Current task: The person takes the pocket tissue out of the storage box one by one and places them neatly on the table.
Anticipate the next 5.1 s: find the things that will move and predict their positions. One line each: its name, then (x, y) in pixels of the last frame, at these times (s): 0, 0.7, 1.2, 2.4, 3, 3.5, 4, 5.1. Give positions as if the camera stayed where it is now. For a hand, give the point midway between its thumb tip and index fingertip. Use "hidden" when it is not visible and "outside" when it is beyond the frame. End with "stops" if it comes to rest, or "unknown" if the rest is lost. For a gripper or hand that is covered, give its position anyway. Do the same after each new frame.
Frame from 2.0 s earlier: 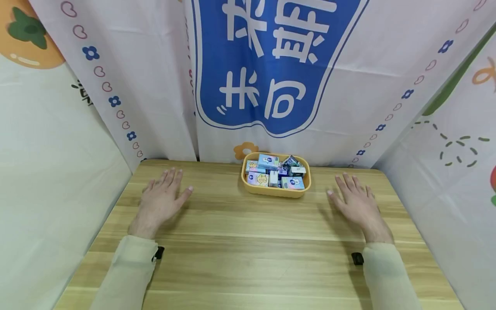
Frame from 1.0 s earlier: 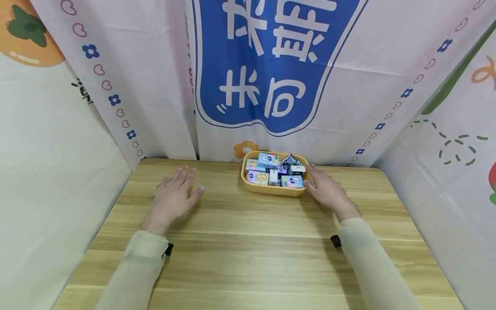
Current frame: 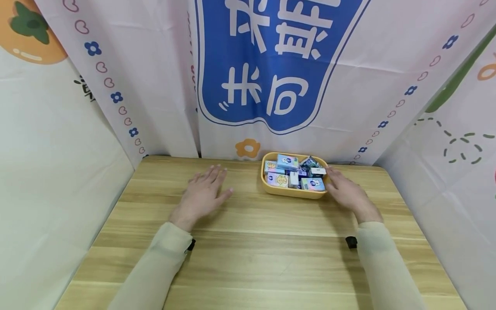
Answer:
yellow storage box: (295, 176) (306, 179) stops
blue tissue pack with green end: (288, 162) (288, 162) (288, 162) (299, 162) (287, 159) (270, 159) (248, 160) (205, 173)

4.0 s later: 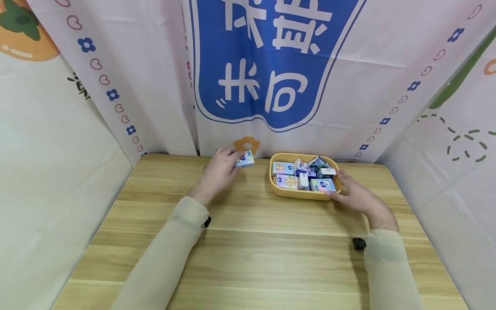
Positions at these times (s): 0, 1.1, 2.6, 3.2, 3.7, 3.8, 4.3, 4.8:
blue tissue pack with green end: (243, 159) (201, 172) (175, 185) stops
left hand: (237, 160) (194, 172) (167, 184) (190, 179) (216, 177) (221, 177) (243, 179) (265, 180)

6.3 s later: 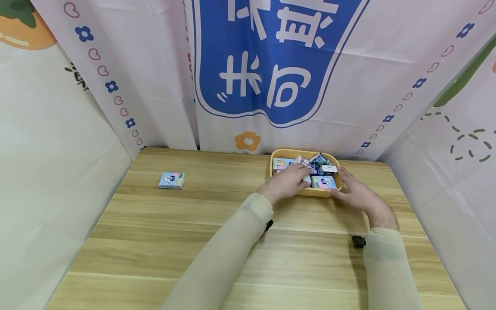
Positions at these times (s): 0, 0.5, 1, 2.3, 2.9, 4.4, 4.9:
blue tissue pack with pink cartoon: (306, 178) (304, 177) (300, 175) (263, 169) (241, 173) (204, 180) (199, 180)
left hand: (304, 177) (300, 176) (297, 170) (258, 164) (238, 168) (195, 176) (187, 178)

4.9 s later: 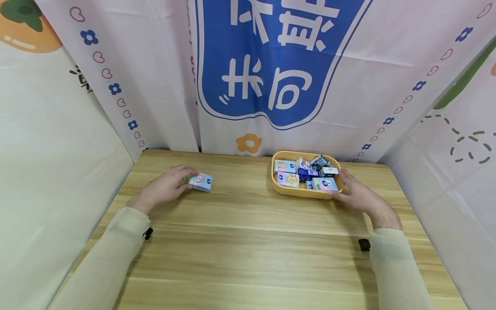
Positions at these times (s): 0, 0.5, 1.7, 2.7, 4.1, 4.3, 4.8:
yellow storage box: (308, 176) (308, 176) hidden hidden (299, 171) stops
left hand: (189, 180) (186, 182) (218, 178) (264, 175) (278, 178) stops

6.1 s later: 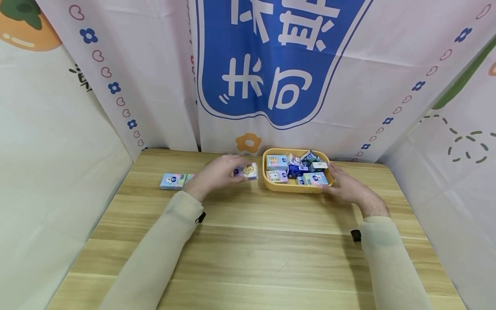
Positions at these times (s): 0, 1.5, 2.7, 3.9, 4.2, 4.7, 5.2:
purple tissue pack with yellow cartoon: (245, 171) (221, 183) stops
left hand: (243, 172) (218, 182) (226, 181) (266, 170) (272, 167) (276, 163) (279, 165)

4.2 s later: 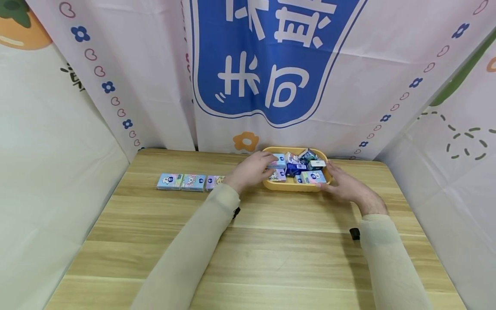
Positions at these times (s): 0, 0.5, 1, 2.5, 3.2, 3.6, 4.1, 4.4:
light blue tissue pack with orange cartoon: (277, 160) (278, 160) (281, 162) (268, 159) (252, 169) (247, 176) (244, 180) (244, 180)
left hand: (269, 166) (273, 162) (277, 164) (265, 159) (249, 169) (245, 176) (243, 179) (244, 180)

